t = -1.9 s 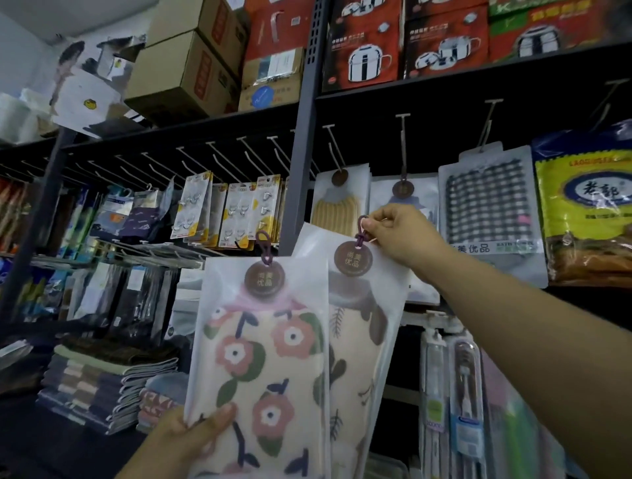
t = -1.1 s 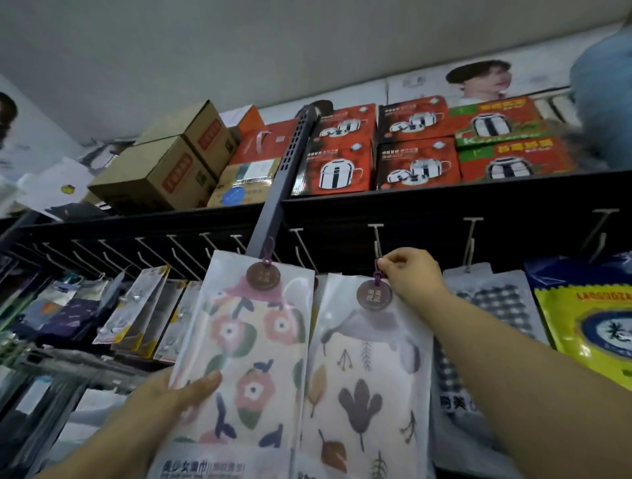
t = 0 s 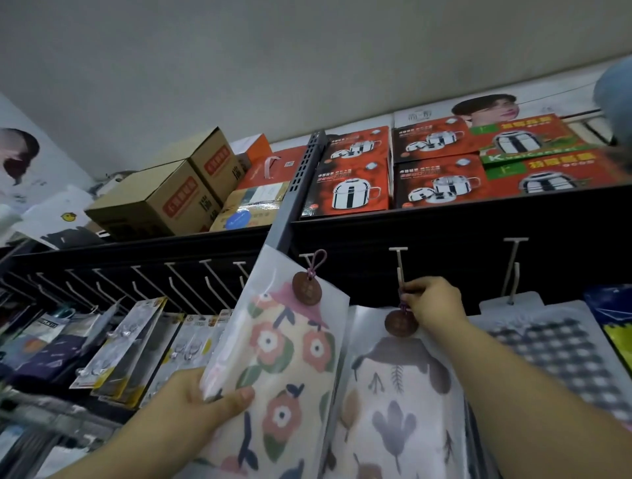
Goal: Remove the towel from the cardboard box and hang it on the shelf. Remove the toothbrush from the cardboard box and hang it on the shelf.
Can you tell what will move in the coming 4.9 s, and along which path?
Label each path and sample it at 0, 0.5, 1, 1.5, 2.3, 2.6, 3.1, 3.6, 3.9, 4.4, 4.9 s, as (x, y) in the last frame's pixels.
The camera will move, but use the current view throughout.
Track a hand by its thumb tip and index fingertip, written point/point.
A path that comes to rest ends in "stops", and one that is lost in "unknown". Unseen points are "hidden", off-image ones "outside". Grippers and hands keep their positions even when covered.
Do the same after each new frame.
pink floral towel pack: (276, 380) (279, 381) (314, 385) (385, 387) (373, 390) (399, 423) (383, 426) (421, 453) (406, 456) (406, 456) hidden
left hand: (254, 388)/(259, 389) (254, 396)/(253, 402) (272, 360)/(258, 418) (257, 377)/(254, 410) (253, 383)/(247, 404) (252, 380)/(247, 403) (249, 384)/(242, 407) (248, 384)/(244, 406) (249, 385)/(249, 407) unknown
right hand: (407, 294)/(405, 287) (329, 266)/(326, 264) (371, 267)/(367, 286) (413, 269)/(415, 271) (407, 271)/(402, 270) (406, 301)/(406, 286) (405, 325)/(408, 297) (391, 354)/(402, 324) (400, 420)/(411, 376) unknown

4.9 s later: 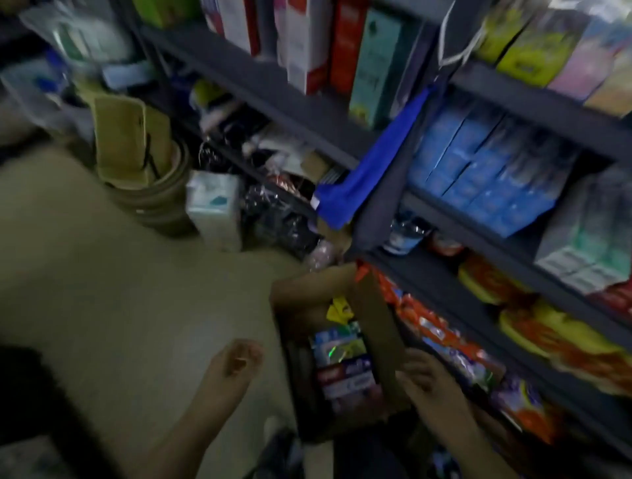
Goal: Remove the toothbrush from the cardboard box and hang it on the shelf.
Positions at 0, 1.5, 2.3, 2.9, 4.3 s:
pair of teal-pink toothbrush packs: hidden (303, 370) (305, 378) (306, 379) (274, 356)
left hand: (261, 355)/(266, 356) (286, 364)/(281, 352) (278, 340)/(277, 335) (279, 344)/(276, 339) (280, 366)/(275, 358)
right hand: (397, 390)/(400, 361) (316, 379)/(317, 374) (297, 366)/(299, 355) (298, 362)/(300, 361) (294, 358)/(289, 354)

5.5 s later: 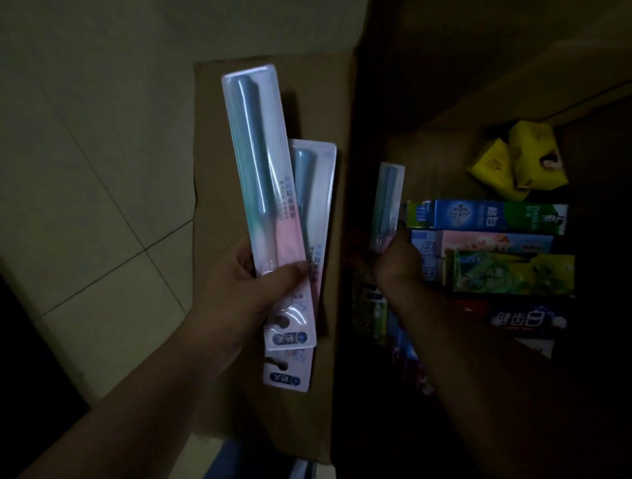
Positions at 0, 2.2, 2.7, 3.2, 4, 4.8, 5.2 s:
pair of teal-pink toothbrush packs: (276, 217) (238, 190) (239, 191) (235, 193) hidden hidden hidden
teal-pink toothbrush pack: (385, 232) (283, 216) (279, 218) (276, 220) hidden hidden hidden
left hand: (323, 281)/(305, 250) (297, 271)/(287, 235) (302, 267)/(289, 234) (306, 265)/(289, 233) unknown

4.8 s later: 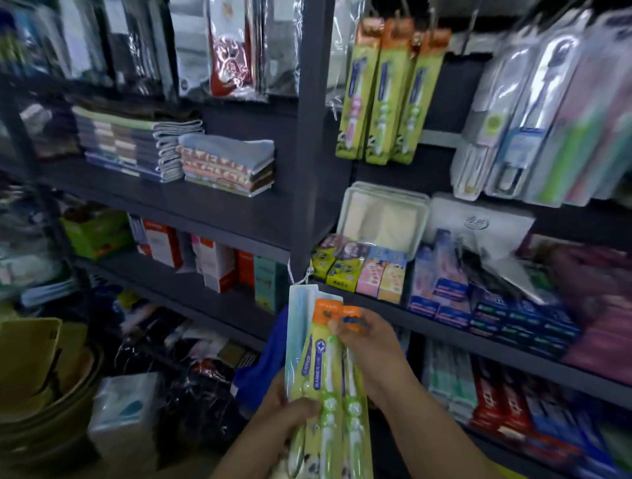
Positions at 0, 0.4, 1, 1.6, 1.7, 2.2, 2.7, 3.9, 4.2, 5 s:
pair of teal-pink toothbrush packs: (295, 356) (303, 346) (296, 349) (261, 395) (257, 401) (256, 412) (333, 405) (530, 368) (452, 311) hidden
teal-pink toothbrush pack: (330, 297) (348, 284) (349, 323) (321, 352) (320, 356) (320, 361) (391, 389) (583, 344) (506, 300) hidden
yellow children's toothbrush pack: (357, 410) (366, 404) (365, 409) outside outside outside outside outside (580, 392) hidden
yellow children's toothbrush pack: (328, 395) (337, 388) (326, 406) (298, 466) (297, 474) outside (367, 478) (586, 433) (503, 378) hidden
yellow children's toothbrush pack: (301, 400) (309, 388) (296, 416) (265, 470) (259, 477) (264, 467) (337, 467) (551, 428) (469, 369) hidden
left hand: (333, 431)/(323, 366) (350, 442)/(334, 360) (357, 437)/(333, 371) (309, 466)/(303, 427) outside/(302, 429) outside/(302, 419) outside/(369, 429) (602, 416)/(535, 365) (508, 368)/(470, 333) unknown
right hand: (327, 320)/(332, 313) (338, 308)/(344, 302) (375, 327)/(391, 311) (338, 426)/(312, 397) (323, 448)/(304, 410) (325, 461)/(315, 460) (434, 467)/(437, 436) outside (559, 377)/(562, 340) unknown

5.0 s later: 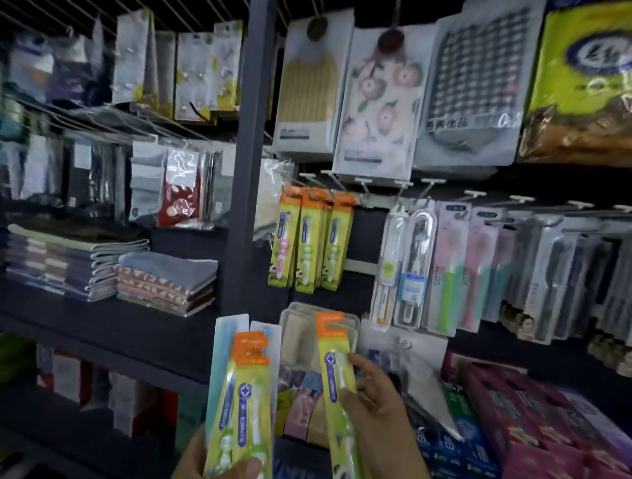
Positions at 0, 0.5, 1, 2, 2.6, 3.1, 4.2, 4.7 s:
pair of teal-pink toothbrush packs: hidden hidden hidden (270, 271) (260, 334) (288, 365) (288, 415) (221, 417)
teal-pink toothbrush pack: hidden hidden hidden (321, 261) (326, 347) (327, 354) (288, 352) (231, 429)
yellow children's toothbrush pack: hidden hidden hidden (302, 319) (298, 363) (313, 411) (307, 467) (255, 456)
yellow children's toothbrush pack: hidden hidden hidden (278, 310) (274, 357) (290, 399) (266, 429) (200, 429)

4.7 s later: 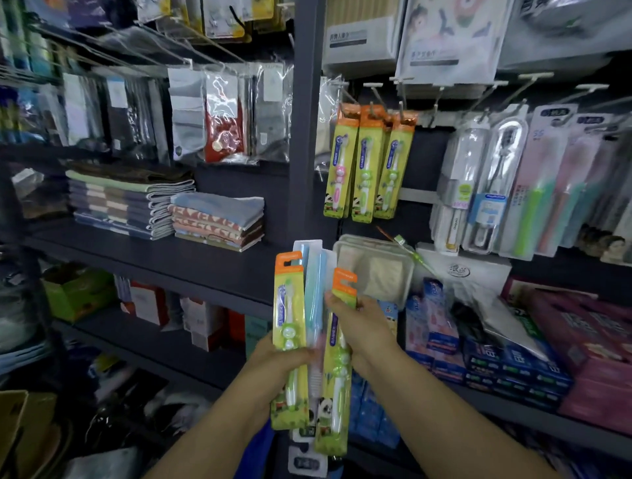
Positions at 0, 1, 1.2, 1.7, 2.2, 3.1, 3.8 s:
pair of teal-pink toothbrush packs: (307, 331) (358, 277) (347, 272) (343, 272) (345, 279) (365, 259) (363, 244)
teal-pink toothbrush pack: (317, 341) (363, 283) (359, 285) (356, 288) (361, 299) (376, 267) (375, 254)
yellow children's toothbrush pack: (338, 363) (375, 314) (375, 312) (379, 309) (386, 289) (423, 183) (418, 177)
yellow children's toothbrush pack: (289, 341) (347, 292) (342, 292) (339, 291) (336, 290) (350, 269) (349, 251)
left hand: (320, 358)/(320, 332) (386, 303)/(371, 286) (372, 299)/(367, 284) (372, 300)/(365, 287) (367, 295)/(359, 285) (384, 279)/(376, 261) (385, 263)/(375, 245)
right hand: (318, 289)/(323, 297) (363, 261)/(360, 266) (362, 265)/(359, 266) (362, 271)/(362, 260) (374, 261)/(371, 256) (417, 155)/(415, 164) (416, 168)/(426, 174)

